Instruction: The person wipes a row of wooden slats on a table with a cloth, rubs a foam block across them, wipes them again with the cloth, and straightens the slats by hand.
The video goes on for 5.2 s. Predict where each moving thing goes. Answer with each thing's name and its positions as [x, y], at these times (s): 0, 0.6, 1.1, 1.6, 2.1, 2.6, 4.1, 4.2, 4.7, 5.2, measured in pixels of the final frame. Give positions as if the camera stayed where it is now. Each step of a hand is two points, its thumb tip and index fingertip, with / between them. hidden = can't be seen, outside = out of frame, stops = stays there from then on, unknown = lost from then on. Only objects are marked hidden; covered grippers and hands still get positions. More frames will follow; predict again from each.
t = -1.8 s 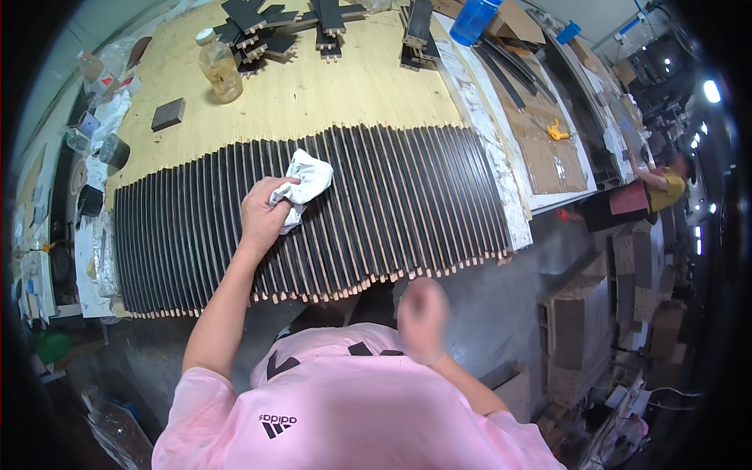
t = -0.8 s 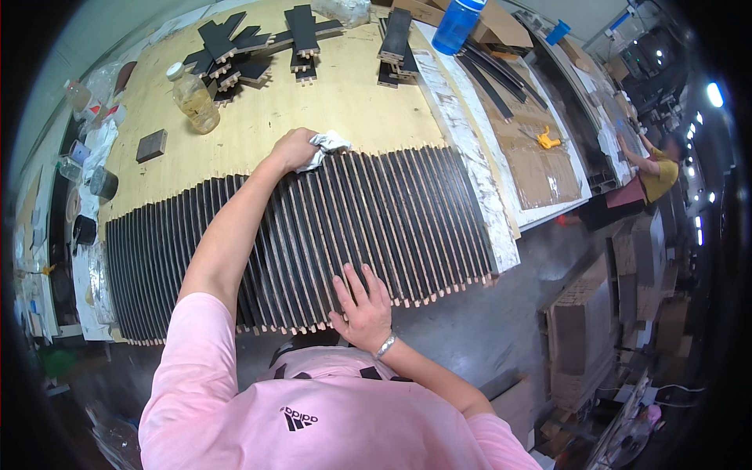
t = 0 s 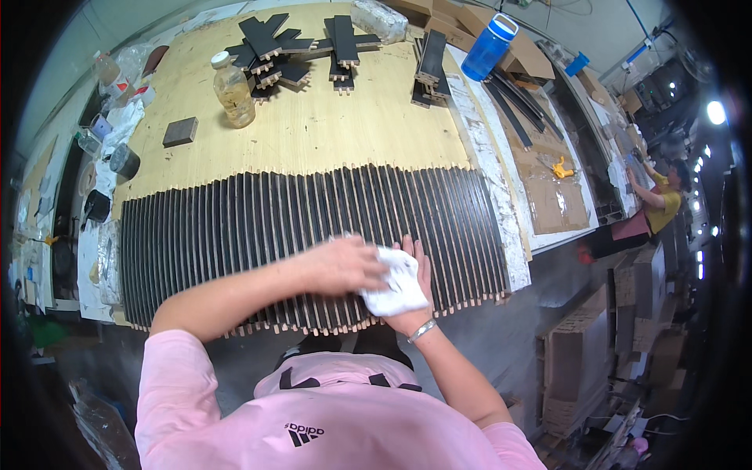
white cloth: [394, 283] [274, 147] [243, 168] [279, 194] [305, 220] [314, 309] [306, 348] [308, 348] [305, 360] [183, 269]
left hand: [358, 272]/[383, 273] [275, 171]/[276, 157] [240, 193]/[242, 174] [272, 222]/[265, 202] [296, 243]/[285, 228] [276, 307]/[284, 295] [308, 337]/[300, 323] [307, 333]/[302, 324] [305, 356]/[303, 344] [197, 288]/[176, 260]

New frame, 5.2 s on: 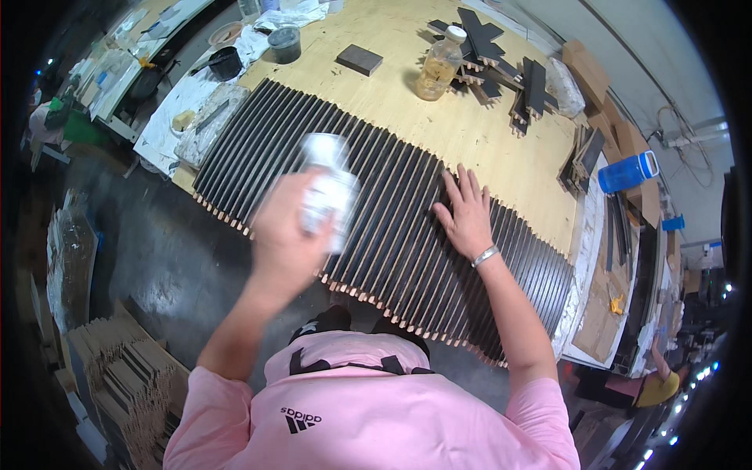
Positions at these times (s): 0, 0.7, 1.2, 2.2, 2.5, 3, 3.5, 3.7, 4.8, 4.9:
white cloth: [328, 190] [344, 192] [286, 231] [275, 220] [297, 192] [274, 234] [295, 163] [291, 140] [208, 199] [244, 146]
left hand: [327, 216]/[330, 179] [329, 194]/[334, 184] [262, 239]/[275, 235] [254, 228]/[266, 227] [257, 204]/[282, 197] [261, 194]/[279, 202] [269, 153]/[281, 152] [273, 143]/[283, 135] [197, 180]/[211, 184] [208, 164]/[223, 165]
right hand: [433, 206]/[446, 173] [429, 210]/[443, 176] [433, 208]/[446, 175] [404, 225]/[423, 190] [281, 264]/[289, 227] [260, 269]/[264, 237] [249, 268]/[248, 238] [253, 269]/[252, 239] stops

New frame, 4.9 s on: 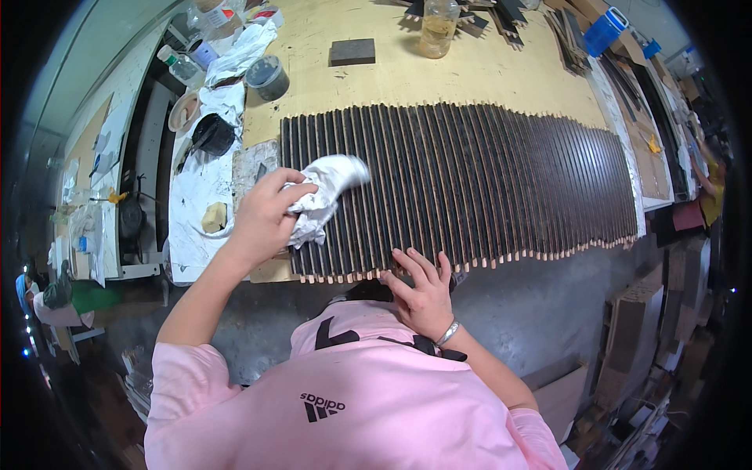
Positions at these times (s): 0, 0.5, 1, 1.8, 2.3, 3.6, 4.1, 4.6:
white cloth: [323, 194] [397, 204] [470, 216] [451, 88] [423, 92] [467, 83] [470, 106] [470, 102]
left hand: [295, 236]/[314, 226] [359, 239]/[388, 217] [427, 221]/[445, 215] [437, 114]/[446, 100] [410, 93]/[423, 89] [459, 86]/[466, 79] [455, 103]/[467, 104] [457, 99]/[466, 96]
right hand: [399, 295]/[384, 277] [401, 295]/[387, 276] [415, 303]/[407, 274] [416, 299]/[404, 270] [429, 288]/[427, 260] [472, 269]/[502, 231] [472, 259]/[487, 226] [501, 263]/[527, 233]

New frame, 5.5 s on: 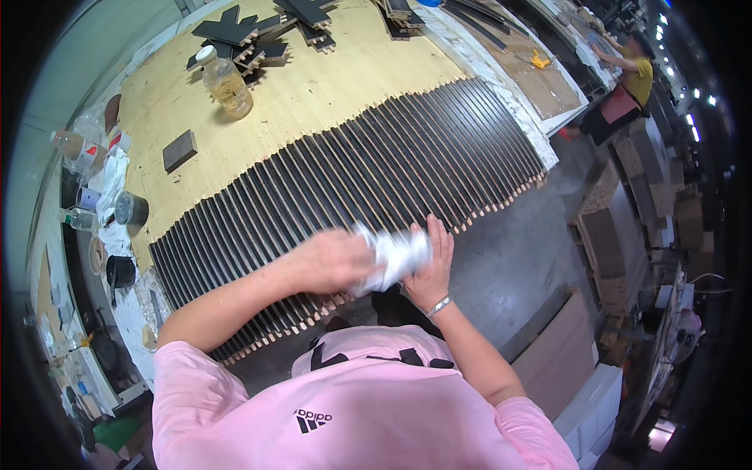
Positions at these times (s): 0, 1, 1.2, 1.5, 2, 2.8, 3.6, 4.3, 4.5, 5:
white cloth: [391, 256] [284, 144] [282, 146] [296, 204] [298, 209] [269, 269] [262, 341] [257, 292] [269, 295] [253, 301]
left hand: [348, 243]/[357, 237] [259, 149]/[262, 136] [263, 164]/[269, 144] [274, 218]/[280, 202] [299, 241]/[288, 224] [270, 292]/[227, 291] [227, 330]/[232, 330] [291, 295]/[234, 279] [252, 308]/[215, 289] [271, 312]/[242, 298]
right hand: [396, 260]/[415, 224] [403, 261]/[403, 273] [408, 274]/[410, 285] [401, 278]/[405, 284] [333, 249]/[322, 219] [232, 221]/[243, 231] [227, 303]/[201, 288] [224, 261]/[218, 268] [244, 259]/[231, 255] [341, 311]/[293, 299]

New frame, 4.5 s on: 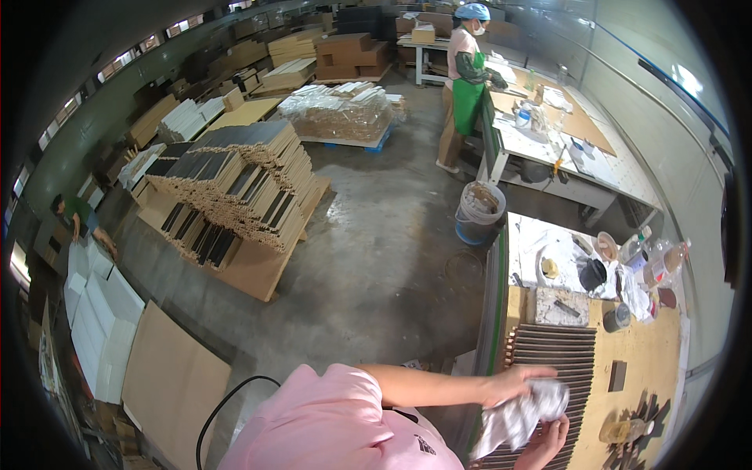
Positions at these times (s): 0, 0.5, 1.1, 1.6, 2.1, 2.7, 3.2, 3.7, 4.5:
white cloth: [523, 414] [521, 391] [563, 330] [529, 332] [515, 322] [560, 354] [587, 340] [560, 361] [592, 371]
left hand: [528, 400]/[554, 380] [505, 395]/[529, 386] [553, 341]/[564, 340] [512, 330]/[530, 334] [503, 314]/[520, 312] [559, 342]/[567, 350] [592, 337]/[592, 339] [563, 345]/[568, 354] [590, 361]/[594, 366]
right hand: [556, 421]/[560, 408] [463, 438]/[501, 419] [462, 432]/[498, 415] [462, 434]/[498, 416] [467, 423]/[501, 404] [487, 341]/[501, 322] [490, 342]/[506, 321] [492, 324]/[506, 316] [501, 320]/[508, 311]

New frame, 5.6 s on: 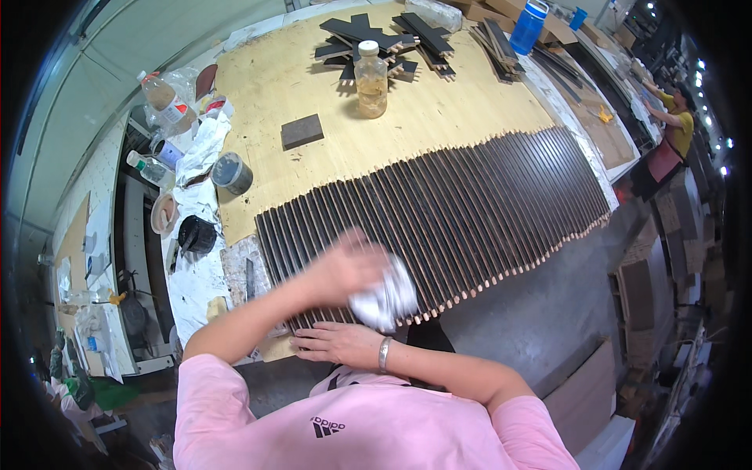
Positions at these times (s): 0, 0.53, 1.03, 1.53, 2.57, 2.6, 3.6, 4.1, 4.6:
white cloth: [384, 294] [360, 192] [328, 153] [334, 171] [358, 161] [362, 159] [362, 161] [351, 177] [333, 179]
left hand: [364, 268]/[378, 257] [343, 188]/[346, 170] [320, 141]/[315, 139] [330, 169]/[328, 166] [349, 165]/[360, 156] [347, 163]/[359, 152] [348, 150]/[347, 151] [328, 176]/[333, 168] [332, 175]/[336, 175]
right hand: [322, 355]/[299, 349] [319, 358]/[298, 354] [330, 357]/[300, 350] [364, 344]/[334, 316] [359, 348]/[335, 320] [360, 350]/[338, 319] [388, 335]/[394, 292] [391, 332]/[398, 293] [367, 345]/[360, 303]

